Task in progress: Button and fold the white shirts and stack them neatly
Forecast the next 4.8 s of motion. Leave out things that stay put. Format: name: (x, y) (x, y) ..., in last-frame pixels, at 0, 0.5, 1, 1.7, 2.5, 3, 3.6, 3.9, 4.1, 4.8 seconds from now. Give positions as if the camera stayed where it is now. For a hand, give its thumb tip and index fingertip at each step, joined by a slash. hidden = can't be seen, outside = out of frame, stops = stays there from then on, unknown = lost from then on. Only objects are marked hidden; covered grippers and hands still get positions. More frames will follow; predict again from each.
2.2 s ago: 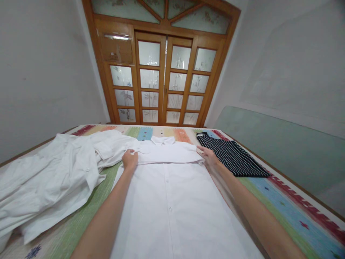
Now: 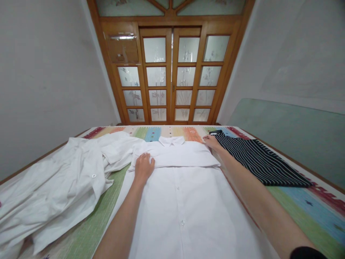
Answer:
white button-up shirt: (178, 186) (178, 188) (178, 188) (178, 193) (181, 211) stops
left hand: (152, 159)/(151, 155) (151, 160)/(150, 155) (152, 162)/(149, 155) (153, 166)/(150, 159) (155, 186)/(153, 174) (152, 187)/(152, 176) (152, 188)/(152, 177) (152, 188)/(152, 177) (152, 188)/(152, 177) (152, 192)/(153, 179)
right hand: (205, 139)/(202, 139) (189, 157)/(193, 151) (194, 155)/(201, 148) (205, 161)/(205, 154) (194, 175)/(191, 166) (201, 176)/(203, 165) (201, 178)/(200, 168) (202, 178)/(201, 169) (202, 178)/(200, 169) (202, 186)/(198, 174)

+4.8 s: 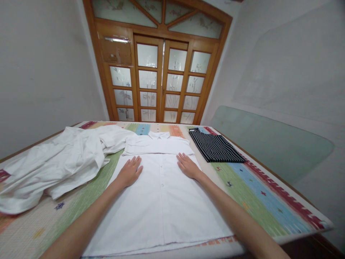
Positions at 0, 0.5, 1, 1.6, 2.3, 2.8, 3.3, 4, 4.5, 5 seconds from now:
left hand: (142, 167)/(142, 160) (131, 186)/(134, 172) (120, 199)/(122, 182) (111, 176)/(107, 168) (119, 168)/(116, 161) (121, 168)/(121, 165) (116, 173)/(117, 168) (119, 175)/(119, 172) (119, 173)/(115, 174) (117, 168)/(114, 170)
right hand: (179, 163)/(177, 157) (190, 182)/(185, 171) (197, 191)/(193, 178) (204, 172)/(203, 168) (199, 165)/(200, 165) (197, 166)/(196, 162) (203, 171)/(200, 166) (204, 172)/(203, 170) (204, 169)/(204, 169) (204, 165)/(205, 167)

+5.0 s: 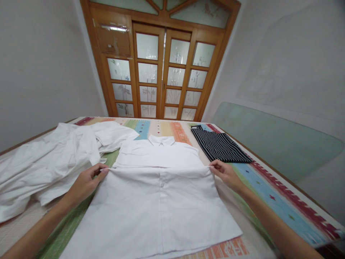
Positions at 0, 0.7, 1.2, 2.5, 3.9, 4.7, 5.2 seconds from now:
white button-up shirt: (162, 183) (163, 185) (162, 185) (159, 176) (159, 168) stops
left hand: (112, 171)/(109, 172) (114, 173)/(110, 174) (112, 176)/(105, 176) (102, 168)/(103, 161) unknown
right hand: (209, 167)/(209, 169) (204, 170)/(203, 171) (205, 172)/(207, 172) (217, 175)/(213, 172) (208, 158)/(207, 157) (204, 173)/(208, 178) (208, 174)/(213, 180)

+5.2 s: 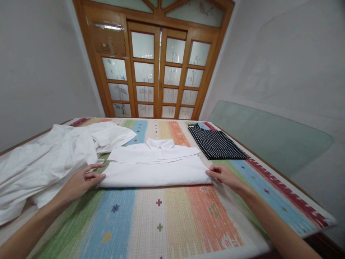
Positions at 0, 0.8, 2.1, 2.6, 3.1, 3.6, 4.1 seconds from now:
white button-up shirt: (156, 167) (158, 169) (158, 176) stops
left hand: (108, 175)/(106, 168) (108, 182)/(108, 175) (132, 198)/(135, 193) (137, 193)/(142, 178) (139, 186)/(145, 174) (143, 175)/(143, 165) (139, 165)/(137, 156)
right hand: (206, 171)/(210, 177) (208, 180)/(212, 184) (190, 195)/(183, 186) (177, 184)/(171, 175) (174, 174)/(175, 170) (174, 170)/(171, 163) (177, 163)/(177, 154)

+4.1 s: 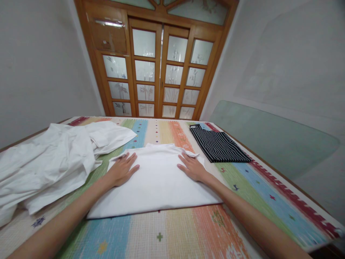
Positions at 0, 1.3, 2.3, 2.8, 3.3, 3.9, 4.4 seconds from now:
white button-up shirt: (158, 178) (157, 176) (157, 176) (157, 176) (156, 176) (154, 177) (167, 185)
left hand: (138, 167)/(137, 157) (160, 193)/(163, 174) (135, 158)/(132, 151) (144, 169)/(139, 161) (175, 200)/(175, 182) (169, 203)/(176, 187) (140, 188)/(148, 174)
right hand: (178, 165)/(178, 156) (158, 156)/(159, 149) (185, 155)/(189, 149) (181, 155)/(182, 148) (156, 161)/(155, 153) (157, 153)/(161, 143) (175, 159)/(178, 149)

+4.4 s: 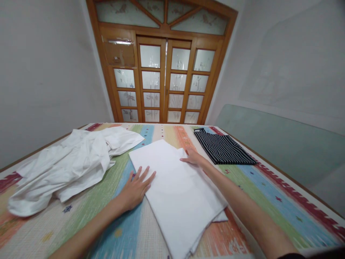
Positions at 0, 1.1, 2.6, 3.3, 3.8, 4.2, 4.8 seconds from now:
white button-up shirt: (172, 183) (167, 179) (167, 175) (166, 186) stops
left hand: (148, 185)/(155, 173) (151, 166)/(148, 158) (143, 158)/(140, 162) (144, 164)/(138, 162) (150, 181)/(142, 166) (146, 180)/(141, 178) (145, 186)/(133, 195)
right hand: (180, 160)/(182, 152) (187, 168)/(186, 161) (197, 159)/(197, 159) (190, 163)/(189, 161) (166, 203)/(162, 180) (174, 213)/(161, 196) (182, 210)/(169, 199)

